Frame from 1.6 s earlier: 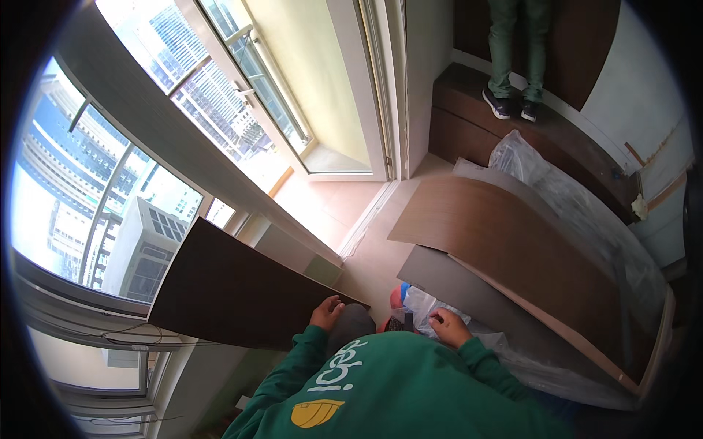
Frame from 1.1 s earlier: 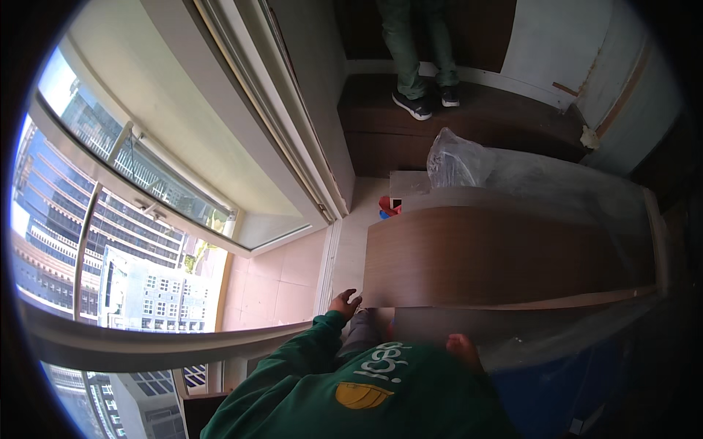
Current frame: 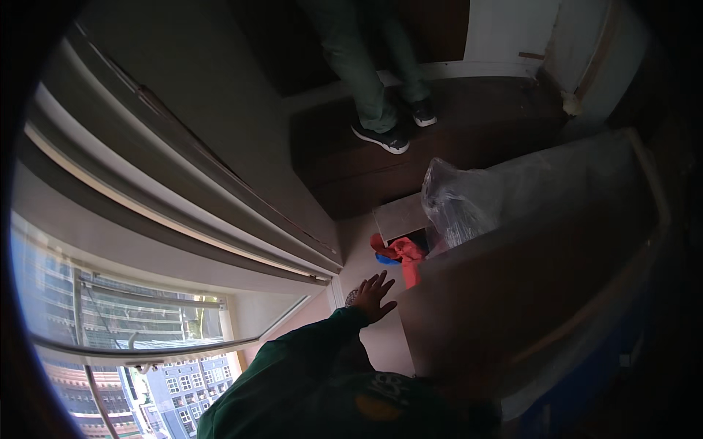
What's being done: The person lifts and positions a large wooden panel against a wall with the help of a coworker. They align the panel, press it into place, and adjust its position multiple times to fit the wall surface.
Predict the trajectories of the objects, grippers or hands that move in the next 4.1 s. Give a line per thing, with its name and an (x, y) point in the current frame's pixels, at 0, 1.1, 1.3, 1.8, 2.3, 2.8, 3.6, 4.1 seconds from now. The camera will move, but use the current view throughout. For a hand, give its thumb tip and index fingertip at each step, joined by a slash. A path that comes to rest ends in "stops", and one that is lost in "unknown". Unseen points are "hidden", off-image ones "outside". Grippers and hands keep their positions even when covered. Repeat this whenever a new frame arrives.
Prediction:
large brown wooden panel: (330, 16) outside outside outside outside outside outside outside
left hand: (393, 305)/(390, 280) (301, 55)/(289, 38) (301, 48)/(282, 32) (308, 34)/(275, 27) (307, 37)/(281, 65) (308, 40)/(285, 70) (275, 8)/(253, 6) (276, 10)/(255, 7)
right hand: (470, 366)/(484, 351) (478, 319)/(499, 315) (463, 257)/(480, 252) (469, 200)/(474, 202) outside outside outside unknown

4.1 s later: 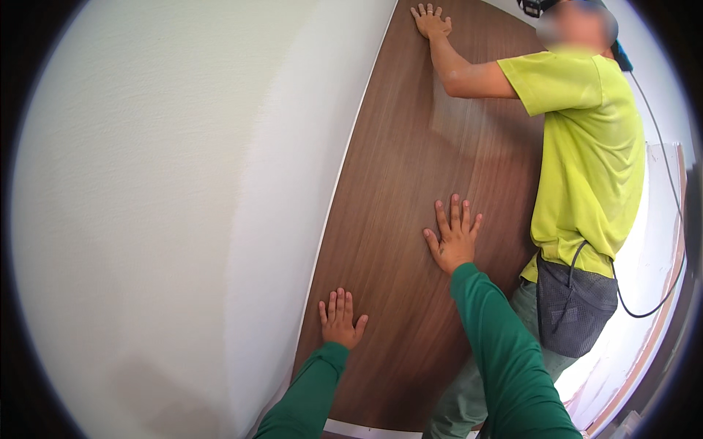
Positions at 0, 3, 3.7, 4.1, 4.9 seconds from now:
large brown wooden panel: (450, 198) (384, 288) (410, 247) (457, 241) (428, 244)
left hand: (363, 318)/(345, 293) (324, 380)/(309, 399) unknown

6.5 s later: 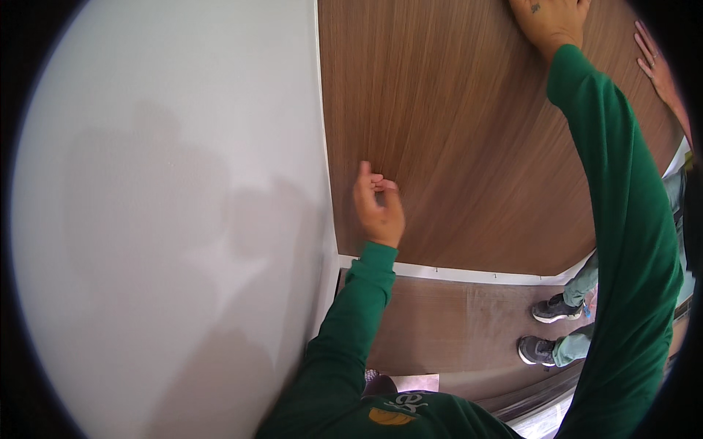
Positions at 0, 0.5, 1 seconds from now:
large brown wooden panel: (500, 60) (571, 37) hidden
left hand: (390, 183)/(361, 159) (444, 212)/(426, 184) unknown

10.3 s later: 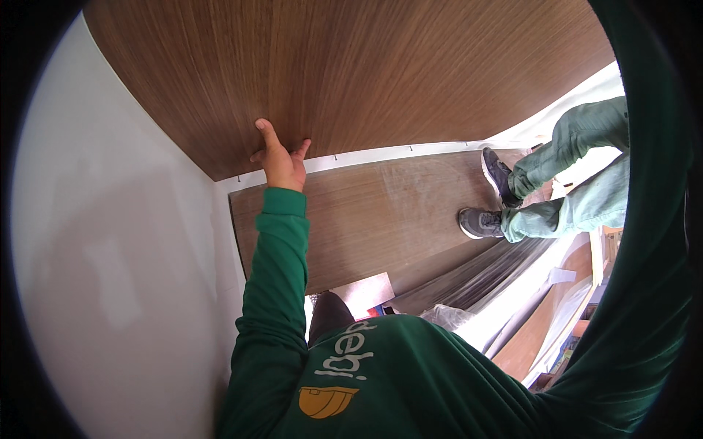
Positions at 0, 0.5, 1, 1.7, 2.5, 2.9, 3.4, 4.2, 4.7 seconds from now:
large brown wooden panel: (341, 33) (342, 27) outside hidden hidden hidden hidden hidden hidden

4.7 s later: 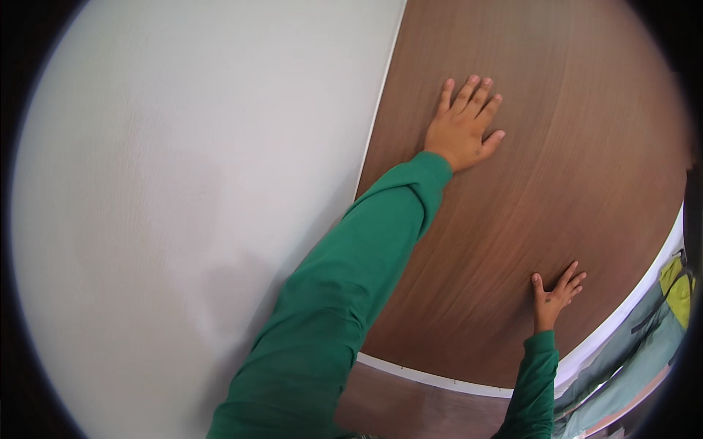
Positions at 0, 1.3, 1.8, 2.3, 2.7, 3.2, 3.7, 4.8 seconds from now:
large brown wooden panel: (544, 154) (557, 135) (569, 204) (568, 248) (560, 285) (563, 318) (578, 274) (586, 237)
left hand: (500, 134)/(497, 96) (454, 192)/(451, 156) (454, 166)/(441, 129) (483, 185)/(470, 146) (509, 245)/(506, 208) (506, 339)/(515, 306) (477, 370)/(452, 371) (402, 103)/(368, 99)
right hand: (539, 274)/(574, 263) (410, 427)/(411, 423) outside outside outside outside unknown

